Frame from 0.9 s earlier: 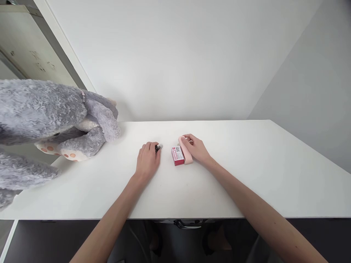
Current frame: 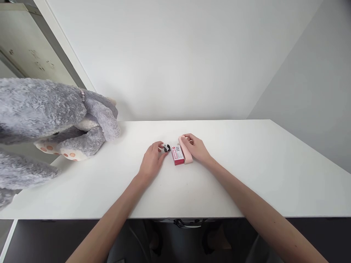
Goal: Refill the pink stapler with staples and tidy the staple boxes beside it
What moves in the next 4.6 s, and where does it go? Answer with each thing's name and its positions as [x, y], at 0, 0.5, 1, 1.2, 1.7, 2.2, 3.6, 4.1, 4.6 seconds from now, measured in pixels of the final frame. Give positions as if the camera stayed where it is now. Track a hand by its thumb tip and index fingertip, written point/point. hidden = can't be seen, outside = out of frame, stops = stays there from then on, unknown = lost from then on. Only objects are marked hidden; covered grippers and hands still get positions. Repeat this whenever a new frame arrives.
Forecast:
small black binder clip: [167, 148] [172, 147] [175, 146] [175, 145] [176, 145] [176, 145] [177, 144] hidden hidden
pink stapler: [186, 150] [186, 150] [186, 150] [186, 150] [186, 151] [186, 151] [185, 148] [217, 146] [252, 144]
left hand: [166, 152]/[164, 145] [169, 154]/[170, 147] [169, 155]/[172, 147] [168, 155]/[173, 147] [175, 156]/[173, 144] [180, 167]/[171, 141] [151, 141]/[150, 142] [152, 141]/[151, 143] [154, 141]/[152, 143]
right hand: [183, 137]/[181, 139] [183, 137]/[181, 139] [183, 137]/[181, 139] [183, 137]/[181, 139] [183, 137]/[181, 139] [183, 137]/[181, 139] [170, 166]/[166, 159] unknown

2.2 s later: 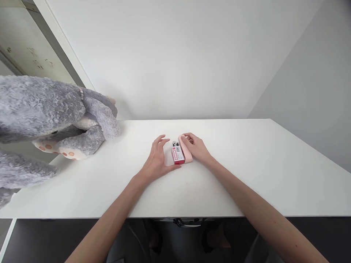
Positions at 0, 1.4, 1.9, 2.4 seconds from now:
pink stapler: [186, 150] [185, 147] [217, 145] [253, 144]
left hand: [180, 166]/[171, 140] [150, 140]/[150, 141] [151, 140]/[151, 142] [154, 140]/[152, 142]
right hand: [183, 137]/[181, 138] [170, 165]/[166, 158] unknown

